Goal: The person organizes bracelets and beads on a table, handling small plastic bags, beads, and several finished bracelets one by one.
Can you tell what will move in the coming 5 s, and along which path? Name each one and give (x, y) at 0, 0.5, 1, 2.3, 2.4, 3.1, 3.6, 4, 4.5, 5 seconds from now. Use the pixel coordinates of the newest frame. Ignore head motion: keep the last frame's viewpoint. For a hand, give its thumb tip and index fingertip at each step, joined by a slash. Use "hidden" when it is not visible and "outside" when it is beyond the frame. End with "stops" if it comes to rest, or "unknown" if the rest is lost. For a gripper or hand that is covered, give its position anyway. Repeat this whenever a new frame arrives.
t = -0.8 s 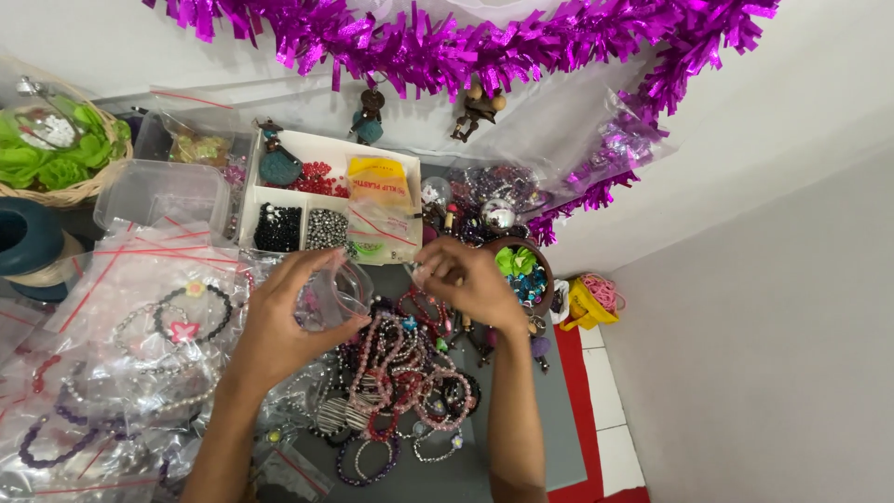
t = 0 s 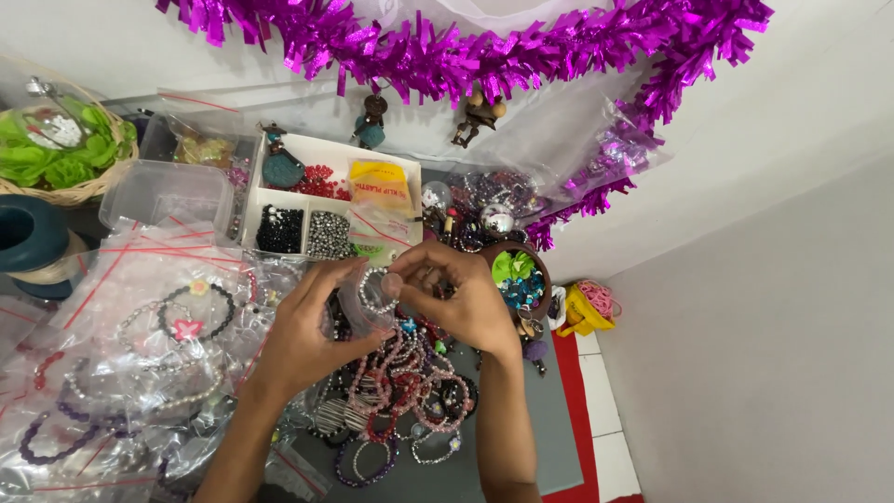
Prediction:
silver bead bracelet: (377, 289) (369, 297) (382, 295) (354, 298) (351, 300) (350, 295) (351, 293) (353, 293) (356, 295) (361, 299)
left hand: (384, 338)/(364, 260) (392, 336)/(372, 259) (299, 269)/(349, 268) (280, 263)/(367, 259) (317, 279)/(367, 263) (332, 285)/(367, 258) (332, 280)/(366, 251) (336, 281)/(372, 255) (338, 283)/(369, 266) (342, 285)/(373, 269)
right hand: (392, 292)/(391, 271) (393, 302)/(390, 279) (418, 302)/(420, 283) (424, 272)/(410, 271) (430, 258)/(419, 255) (410, 298)/(409, 302) (410, 299)/(411, 303) (414, 289)/(412, 291) (410, 277)/(411, 280) (409, 274)/(410, 276)

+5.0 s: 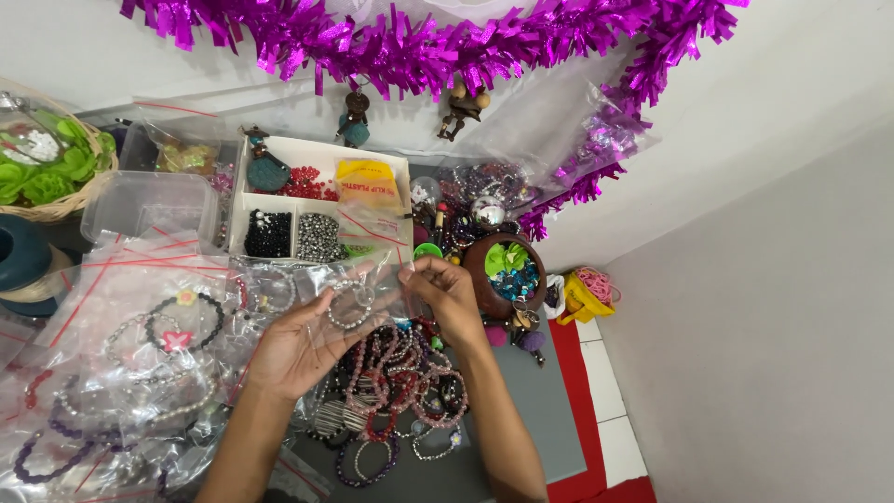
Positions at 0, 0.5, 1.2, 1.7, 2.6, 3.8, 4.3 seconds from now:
small clear zip bag: (358, 295) (359, 298) (358, 298) (362, 301) (385, 297) (369, 294) (400, 320)
silver bead bracelet: (349, 303) (351, 306) (347, 305) (351, 307) (351, 298) (352, 300) (375, 323)
left hand: (328, 291)/(360, 272) (329, 294)/(362, 268) (325, 290)/(359, 264) (327, 290)/(367, 269) (335, 288)/(361, 283) (344, 310)/(344, 283) (347, 304)/(377, 302)
right hand: (397, 275)/(398, 277) (397, 267)/(401, 269) (397, 264)/(399, 265) (397, 260)/(400, 265) (435, 307)/(430, 310) (420, 283)/(419, 276) (421, 292)/(422, 304)

